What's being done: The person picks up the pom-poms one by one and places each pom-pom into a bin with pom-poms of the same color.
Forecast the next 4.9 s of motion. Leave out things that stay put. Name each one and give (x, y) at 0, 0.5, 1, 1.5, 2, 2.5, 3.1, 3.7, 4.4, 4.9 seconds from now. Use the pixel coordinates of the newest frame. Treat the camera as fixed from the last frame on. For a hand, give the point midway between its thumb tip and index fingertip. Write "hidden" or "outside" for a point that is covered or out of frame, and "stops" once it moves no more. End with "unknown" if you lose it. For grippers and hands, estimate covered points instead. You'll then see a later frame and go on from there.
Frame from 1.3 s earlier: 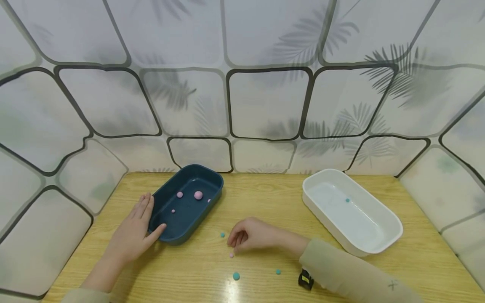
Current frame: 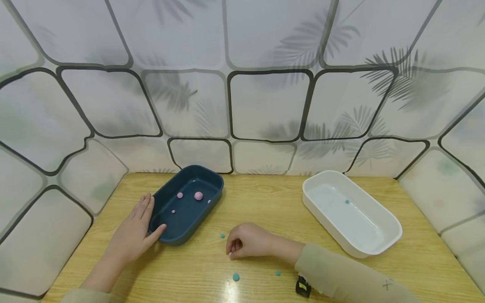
small pink pom-pom: (230, 254) (227, 240) (223, 227) (219, 213) (214, 201) (207, 188) (203, 183) (206, 190) (210, 199) (210, 199)
right hand: (229, 255) (229, 253) (225, 236) (219, 215) (212, 201) (207, 190) (202, 183) (204, 181) (217, 175) (235, 173)

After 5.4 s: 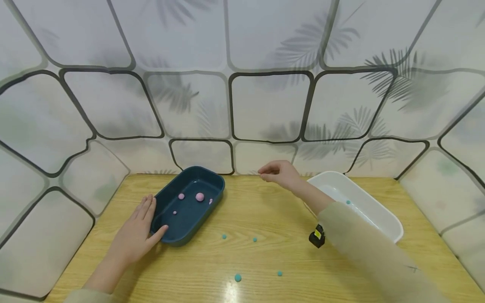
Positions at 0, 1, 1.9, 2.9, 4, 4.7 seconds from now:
right hand: (259, 174) (327, 188) (378, 211) (374, 217) unknown

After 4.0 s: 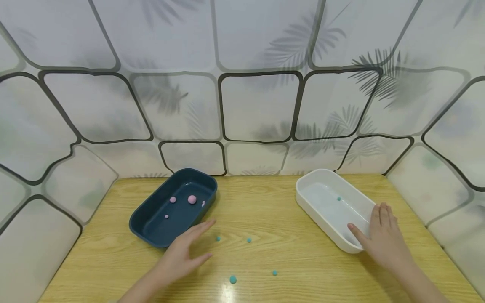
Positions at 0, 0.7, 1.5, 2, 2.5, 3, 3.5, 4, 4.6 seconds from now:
small teal pom-pom: (218, 238) (218, 238) (219, 239) (220, 237) (239, 230) (265, 211) (294, 196) (312, 190) (325, 192)
left hand: (214, 236) (220, 236) (220, 238) (222, 237) (240, 230) (267, 210) (293, 196) (313, 190) (325, 191)

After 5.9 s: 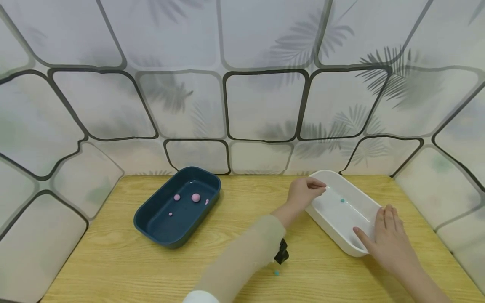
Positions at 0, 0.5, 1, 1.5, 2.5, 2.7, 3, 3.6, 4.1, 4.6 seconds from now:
left hand: (324, 188) (304, 184) (281, 189) (268, 197) (257, 217) (257, 223) (255, 230) (255, 238) stops

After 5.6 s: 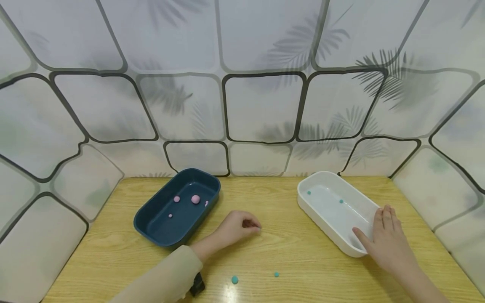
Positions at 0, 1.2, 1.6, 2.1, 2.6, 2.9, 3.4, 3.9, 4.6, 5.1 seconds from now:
left hand: (261, 228) (307, 203) (313, 191) (320, 191) (323, 190) (322, 189) (321, 187) (311, 189) (282, 189) (269, 204)

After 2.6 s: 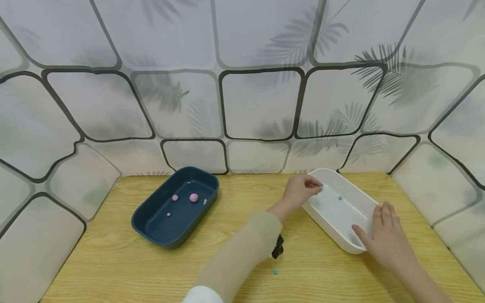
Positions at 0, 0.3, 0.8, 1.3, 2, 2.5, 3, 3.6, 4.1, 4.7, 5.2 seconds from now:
left hand: (322, 187) (321, 187) (319, 185) (309, 186) (281, 187) (268, 202) (257, 219) (245, 237) (239, 249) (239, 271) (238, 280)

